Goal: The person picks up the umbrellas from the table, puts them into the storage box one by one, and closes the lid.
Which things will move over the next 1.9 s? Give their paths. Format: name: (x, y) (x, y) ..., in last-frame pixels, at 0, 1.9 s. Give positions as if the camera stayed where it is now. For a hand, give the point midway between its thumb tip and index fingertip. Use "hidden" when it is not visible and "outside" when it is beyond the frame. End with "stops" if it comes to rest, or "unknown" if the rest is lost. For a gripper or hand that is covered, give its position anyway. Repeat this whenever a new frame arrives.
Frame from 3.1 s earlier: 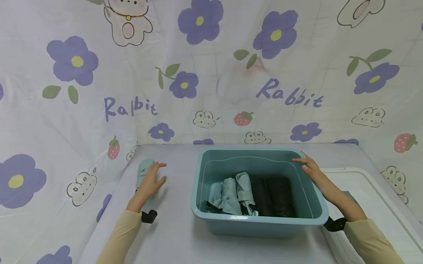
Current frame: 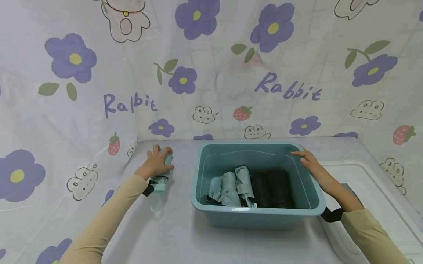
light blue folded umbrella: (162, 171) (188, 164)
left hand: (179, 157) (205, 147)

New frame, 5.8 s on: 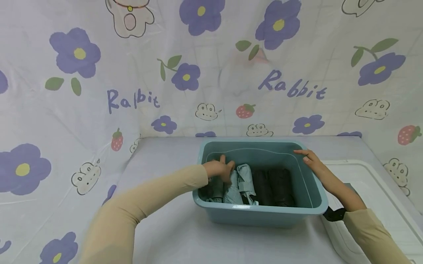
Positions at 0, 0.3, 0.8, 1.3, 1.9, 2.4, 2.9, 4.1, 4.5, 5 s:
white box lid with gray handle: (362, 207) (362, 207) (362, 207) (362, 207) (362, 207) (362, 207) (360, 203) (365, 180) (363, 174) (353, 172)
left hand: (233, 173) (235, 169) (234, 160) (222, 154) (212, 156) (210, 157) unknown

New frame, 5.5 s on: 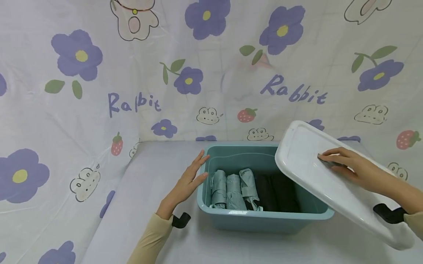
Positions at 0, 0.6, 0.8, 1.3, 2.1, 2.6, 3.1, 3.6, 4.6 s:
white box lid with gray handle: (341, 175) (322, 172) (316, 171) (300, 169) (279, 171) (266, 174) (263, 176) (263, 175) hidden
right hand: (320, 161) (301, 160) (296, 160) (280, 161) (259, 165) (247, 168) (247, 169) (287, 156) unknown

